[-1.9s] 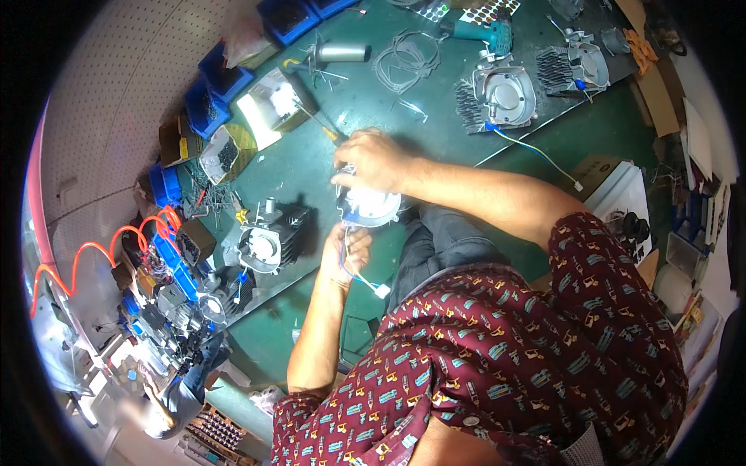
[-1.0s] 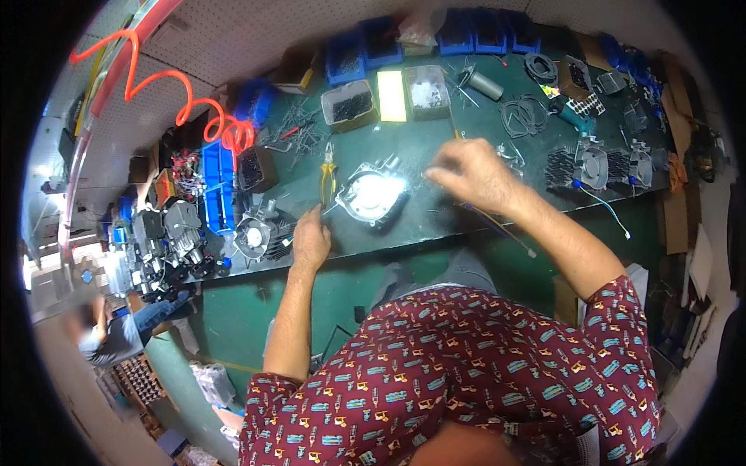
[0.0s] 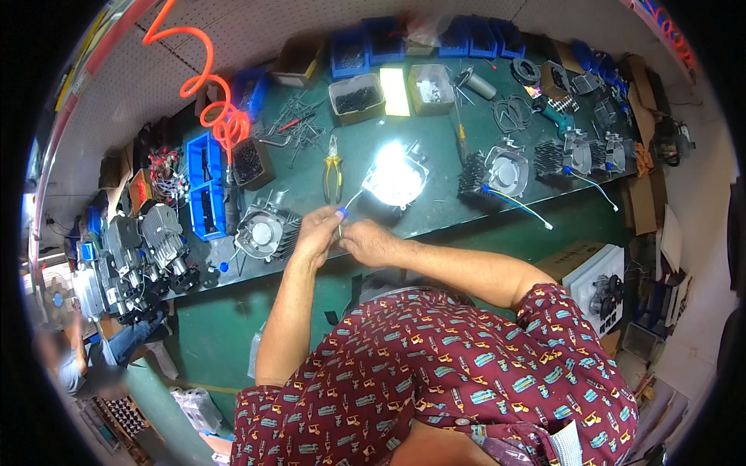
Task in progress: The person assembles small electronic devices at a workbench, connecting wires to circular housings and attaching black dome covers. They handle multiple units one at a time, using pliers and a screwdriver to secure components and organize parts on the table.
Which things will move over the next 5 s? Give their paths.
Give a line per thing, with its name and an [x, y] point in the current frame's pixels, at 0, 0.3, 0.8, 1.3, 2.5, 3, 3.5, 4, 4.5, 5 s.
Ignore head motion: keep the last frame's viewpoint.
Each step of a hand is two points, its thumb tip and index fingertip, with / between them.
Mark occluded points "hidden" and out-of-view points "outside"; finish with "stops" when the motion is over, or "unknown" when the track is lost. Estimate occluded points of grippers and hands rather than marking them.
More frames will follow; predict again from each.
left hand: [341, 213]/[345, 211] [353, 195]/[355, 192] [340, 206]/[342, 205] [346, 208]/[345, 204] [354, 213]/[346, 204] [350, 210]/[342, 213] [345, 208]/[350, 215] [350, 216]/[344, 214] [351, 202]/[352, 212] [360, 204]/[355, 202]
right hand: [343, 244]/[346, 245] [350, 259]/[359, 259] [374, 163]/[377, 153] [375, 164]/[381, 159] [377, 164]/[383, 158] [377, 167]/[381, 161] [377, 166]/[382, 161] [378, 166]/[384, 161] [382, 164]/[388, 159] [382, 160]/[388, 153]

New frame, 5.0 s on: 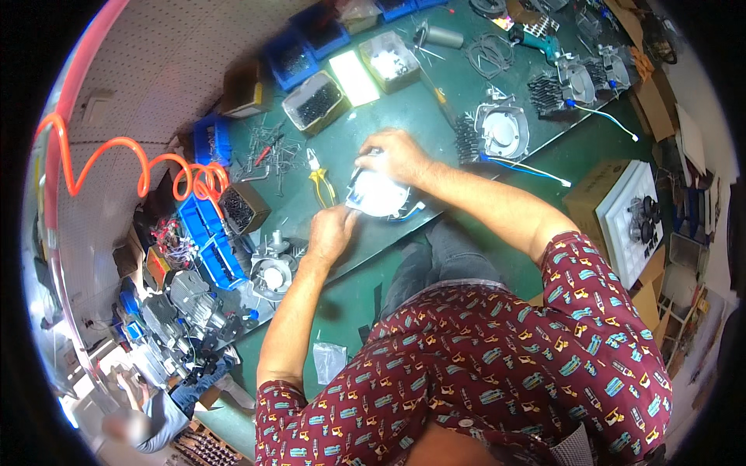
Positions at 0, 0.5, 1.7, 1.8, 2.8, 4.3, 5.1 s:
left hand: [356, 213]/[352, 212] [350, 208]/[356, 216] [343, 232]/[352, 234] [335, 243]/[340, 242] [268, 315]/[271, 304] [271, 281]/[269, 278] [267, 288]/[271, 286]
right hand: [360, 164]/[365, 153] [358, 164]/[364, 153] [362, 158]/[362, 147] [366, 155]/[366, 142] [269, 325]/[273, 326] [251, 291]/[261, 280] [264, 260]/[267, 249]

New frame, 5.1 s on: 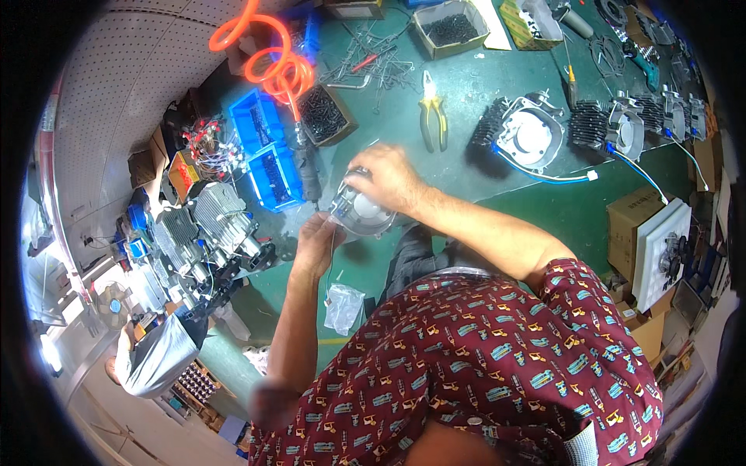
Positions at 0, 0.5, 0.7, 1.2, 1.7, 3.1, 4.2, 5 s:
left hand: [333, 218]/[337, 216] [341, 224]/[337, 212] [340, 221]/[336, 212] [339, 218]/[335, 209] [337, 217]/[334, 213] [341, 222]/[341, 227] [343, 216]/[348, 228] [346, 188]/[344, 194]
right hand: [350, 182]/[356, 169] [352, 179]/[358, 168] [353, 179]/[360, 168] [355, 177]/[361, 166] [353, 178]/[361, 166] [357, 177]/[364, 165] [352, 182]/[357, 165] [387, 167]/[394, 144]

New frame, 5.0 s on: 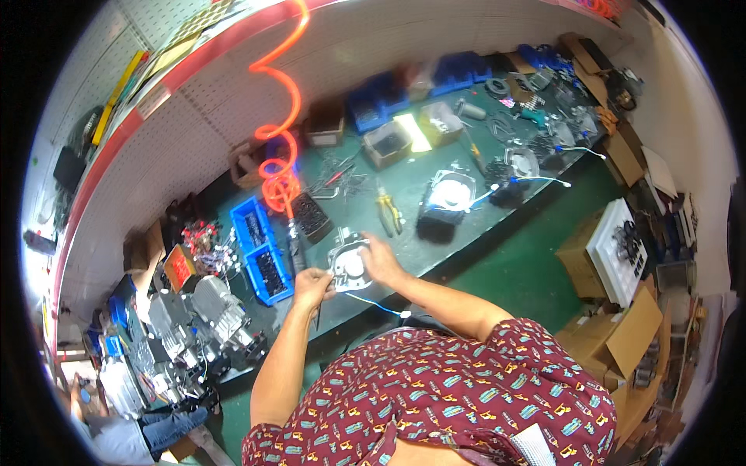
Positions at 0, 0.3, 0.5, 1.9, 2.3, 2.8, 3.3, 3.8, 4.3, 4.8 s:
finned metal housing with wires: [518, 165] [518, 165] [518, 165] [518, 165] [510, 169] [495, 179] [500, 176] [521, 167] stops
finned metal housing with wires: [557, 134] [557, 134] [557, 134] [557, 134] [557, 134] [557, 134] [557, 134] [551, 140] [536, 151] [537, 148]
left hand: [331, 272]/[330, 278] [332, 277]/[329, 283] [328, 277]/[324, 281] [441, 166]/[432, 160] [489, 172]/[478, 172] [481, 193]/[481, 204] [479, 192]/[477, 200] [532, 139]/[526, 145] [525, 156]/[523, 161] [524, 160]/[522, 164]
right hand: [361, 249]/[363, 233] [361, 253]/[359, 235] [362, 252]/[364, 239] [483, 219]/[481, 220] [513, 173]/[512, 170] [490, 180]/[486, 169] [498, 175]/[493, 164] [556, 131]/[557, 125] [527, 147]/[523, 140] [534, 143]/[529, 137]

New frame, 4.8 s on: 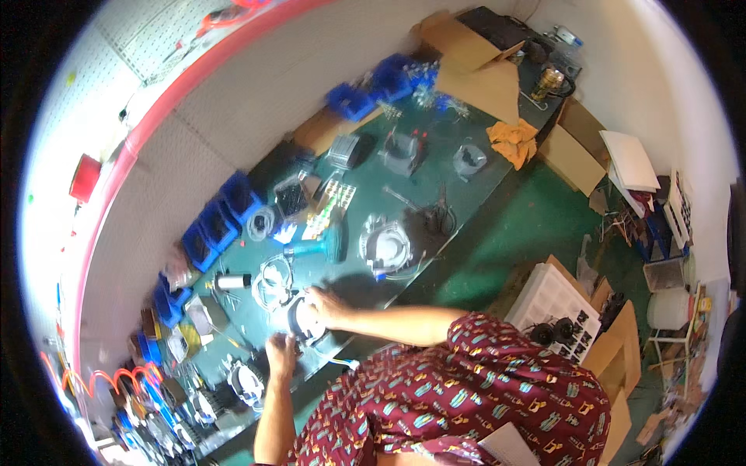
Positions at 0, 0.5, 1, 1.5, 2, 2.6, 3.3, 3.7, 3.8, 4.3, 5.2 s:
bunch of thin grey ring gaskets: [274, 283] [274, 283] [274, 283] [274, 283] [274, 270] [323, 239] [402, 240] [394, 245] stops
left hand: [294, 335]/[292, 341] [364, 250]/[357, 252] [376, 259]/[370, 264] [269, 278]/[262, 283] [267, 277]/[265, 282] [308, 258]/[315, 261] [379, 260]/[378, 263] [367, 266]/[369, 268] [370, 267]/[371, 271] [371, 267]/[370, 270] [366, 267]/[361, 269]
right hand: [308, 304]/[310, 288] [401, 224]/[407, 207] [399, 232]/[398, 224] [416, 227]/[418, 217] [448, 242]/[450, 229] [358, 239]/[352, 236] [422, 222]/[417, 224] [425, 232]/[426, 218] [418, 246]/[420, 225] [406, 257]/[412, 231] [408, 255]/[413, 233]

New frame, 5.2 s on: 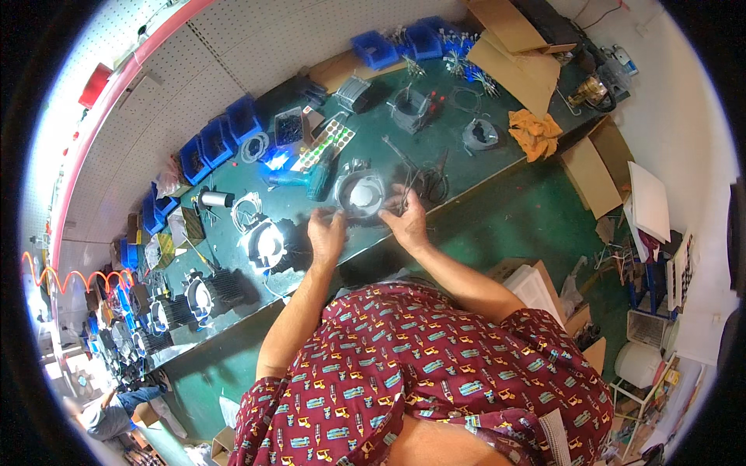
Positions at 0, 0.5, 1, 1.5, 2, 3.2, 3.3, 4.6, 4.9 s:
bunch of thin grey ring gaskets: [362, 193] [403, 188] [277, 237] [314, 240] [283, 238] [323, 223] [314, 213] [221, 286] [223, 286]
left hand: [337, 213]/[332, 213] [367, 224]/[363, 215] [248, 269]/[259, 264] [232, 277]/[235, 275] [268, 261]/[269, 266] [263, 272]/[266, 269] [261, 273]/[264, 269] [206, 306]/[208, 307] [217, 306]/[219, 307]
right hand: [382, 210]/[393, 189] [437, 186]/[415, 179] [296, 232]/[282, 226] [299, 243]/[311, 209] [298, 251]/[306, 216] [315, 212]/[312, 200] [316, 206]/[309, 196] [246, 290]/[250, 279] [238, 298]/[242, 286]

